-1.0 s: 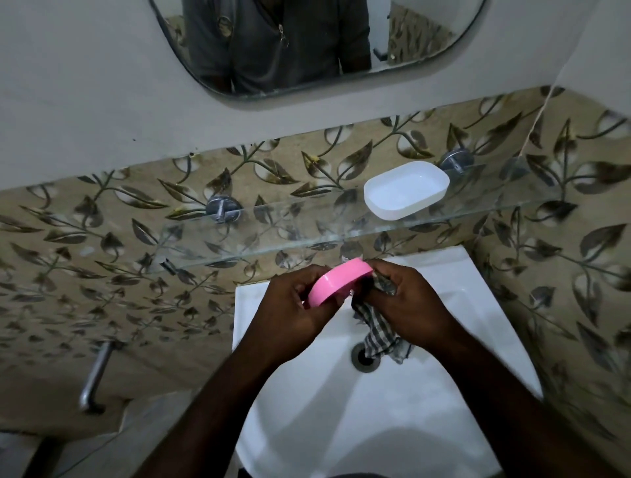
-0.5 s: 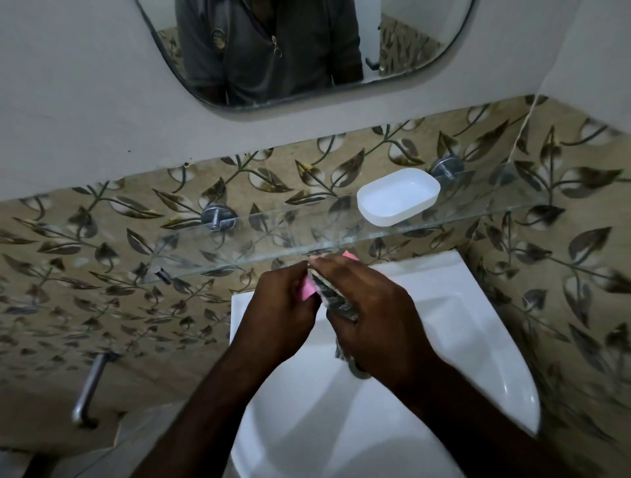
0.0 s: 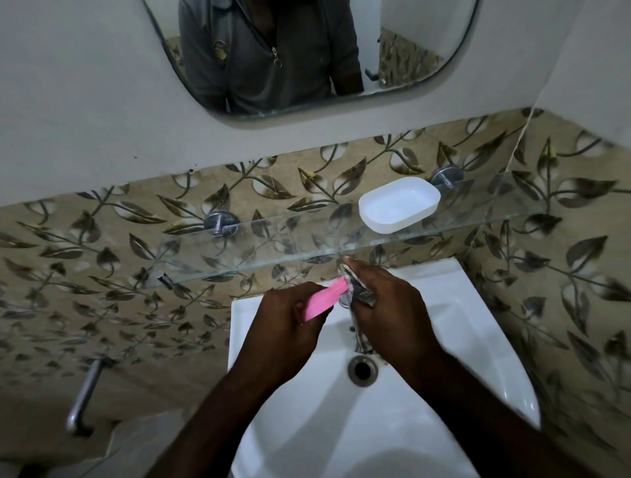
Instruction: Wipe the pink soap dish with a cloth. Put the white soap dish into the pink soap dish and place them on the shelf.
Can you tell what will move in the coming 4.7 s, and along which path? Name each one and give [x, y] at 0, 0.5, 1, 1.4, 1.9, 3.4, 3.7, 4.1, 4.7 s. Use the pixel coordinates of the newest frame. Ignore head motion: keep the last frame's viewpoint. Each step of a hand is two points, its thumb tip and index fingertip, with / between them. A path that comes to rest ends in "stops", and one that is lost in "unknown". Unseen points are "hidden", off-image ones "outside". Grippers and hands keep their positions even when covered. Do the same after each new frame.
pink soap dish: [324, 299] [327, 291] [315, 278] [301, 264] [264, 251] [239, 255] [241, 252] [235, 261] [236, 276]
white soap dish lid: [399, 204] [399, 204] [399, 204] [399, 204] [399, 204] [264, 230] [268, 230] [253, 239] [244, 240]
checkered cloth: [357, 289] [373, 317] [360, 314] [329, 340] [327, 254] hidden [232, 206] stops
left hand: [333, 299]/[337, 302] [334, 299]/[334, 297] [305, 281]/[312, 266] [284, 271]/[280, 255] [271, 268]/[259, 241] [264, 284]/[231, 242] [252, 267]/[240, 242] [259, 271]/[213, 227] [253, 268]/[210, 227]
right hand: [353, 298]/[343, 256] [359, 288]/[352, 257] [341, 279]/[333, 259] [313, 299]/[304, 286] [313, 223]/[326, 198] [269, 190]/[270, 206] [279, 193]/[271, 209] [231, 219]/[256, 197] [224, 223]/[251, 198]

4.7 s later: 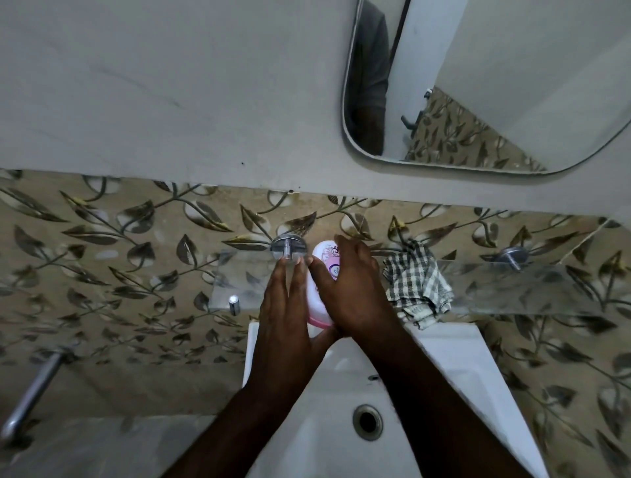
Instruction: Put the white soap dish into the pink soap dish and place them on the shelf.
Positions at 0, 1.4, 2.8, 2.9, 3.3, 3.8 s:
pink soap dish: [315, 317] [332, 304] stops
white soap dish lid: [324, 278] [336, 271] stops
checkered cloth: [416, 283] [410, 277] [485, 382] [489, 383] [493, 378] [476, 344]
left hand: [349, 318]/[302, 259] [398, 364]/[387, 346] [470, 373]/[469, 366] [472, 382]/[472, 365] [483, 368]/[479, 366] [472, 349]/[432, 324]
right hand: [312, 256]/[337, 234] [395, 294]/[404, 267] [501, 398]/[481, 357] [506, 390]/[491, 351] [495, 387]/[492, 371] [498, 337]/[497, 323]

